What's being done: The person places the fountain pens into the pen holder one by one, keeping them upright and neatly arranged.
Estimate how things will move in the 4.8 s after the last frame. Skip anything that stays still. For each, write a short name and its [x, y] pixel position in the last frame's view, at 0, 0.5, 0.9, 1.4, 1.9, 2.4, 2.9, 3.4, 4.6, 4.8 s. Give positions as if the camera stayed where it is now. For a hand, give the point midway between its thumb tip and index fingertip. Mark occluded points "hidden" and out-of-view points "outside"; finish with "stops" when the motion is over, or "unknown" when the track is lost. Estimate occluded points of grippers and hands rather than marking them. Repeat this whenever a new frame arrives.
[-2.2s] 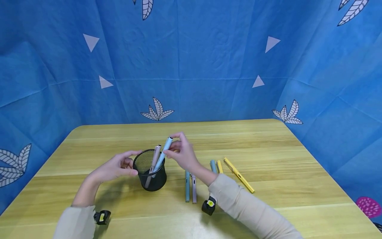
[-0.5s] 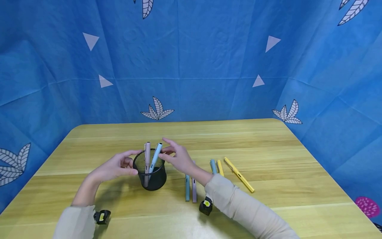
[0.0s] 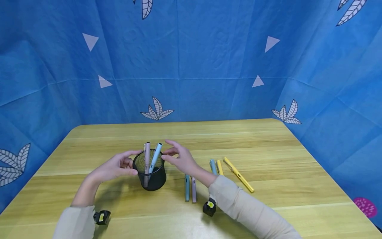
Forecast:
right hand: [165, 148] [172, 148] [179, 147] [188, 147] [196, 147] [203, 148] [210, 150] [219, 152] [229, 157] [230, 157]

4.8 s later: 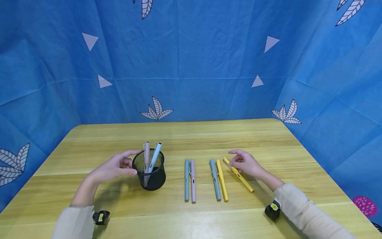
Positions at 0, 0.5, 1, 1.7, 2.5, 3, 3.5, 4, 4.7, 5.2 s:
yellow fountain pen: [238, 175] [238, 175] [238, 175] [238, 174] [237, 169] [235, 165] [232, 163] [227, 162] [221, 160] [217, 159]
right hand: [229, 158] [230, 161] [230, 164] [232, 163] [233, 162] [234, 153] [232, 150] [229, 148] [223, 146] [219, 145]

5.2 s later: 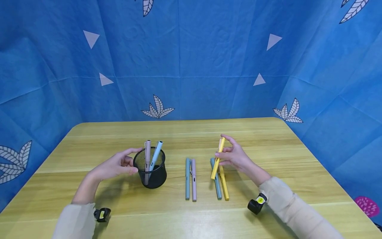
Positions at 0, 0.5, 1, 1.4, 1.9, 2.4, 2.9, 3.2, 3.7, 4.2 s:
yellow fountain pen: [218, 158] [208, 153] [200, 150] [194, 150] [188, 149] [184, 147] [178, 146] [176, 144] [171, 145] [163, 153]
right hand: [220, 144] [211, 139] [205, 135] [201, 133] [195, 132] [192, 131] [188, 129] [186, 128] [179, 128] [171, 134]

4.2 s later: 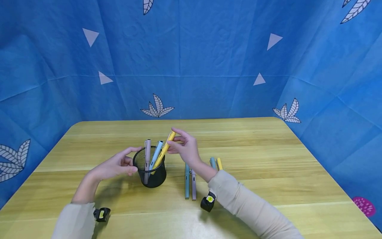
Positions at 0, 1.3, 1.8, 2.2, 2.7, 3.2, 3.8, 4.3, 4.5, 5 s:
yellow fountain pen: [163, 153] [155, 165] stops
right hand: [171, 134] [169, 146] [174, 148] [184, 148] [199, 146] [208, 148] [214, 151] [217, 153] [219, 155] [221, 160]

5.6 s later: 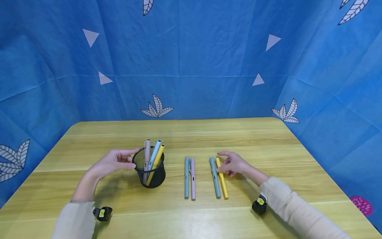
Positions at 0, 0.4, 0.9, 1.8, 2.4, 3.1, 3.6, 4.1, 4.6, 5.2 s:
yellow fountain pen: [222, 178] [222, 178] [222, 177] [223, 178] [222, 175] [215, 168] [209, 163] [202, 156] [195, 152] [185, 146]
right hand: [218, 161] [218, 162] [218, 163] [220, 163] [220, 160] [216, 154] [212, 147] [208, 142] [203, 137] [196, 133]

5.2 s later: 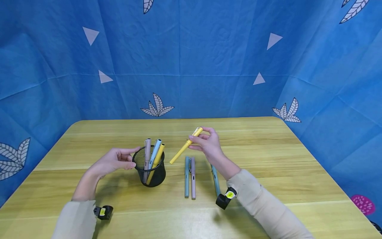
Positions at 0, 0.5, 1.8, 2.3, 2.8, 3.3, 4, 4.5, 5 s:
yellow fountain pen: [186, 145] [181, 142] [165, 149] [162, 155] [158, 161] [157, 164] stops
right hand: [196, 132] [192, 129] [174, 134] [168, 139] [164, 145] [161, 149] [163, 146] [168, 146] [176, 147]

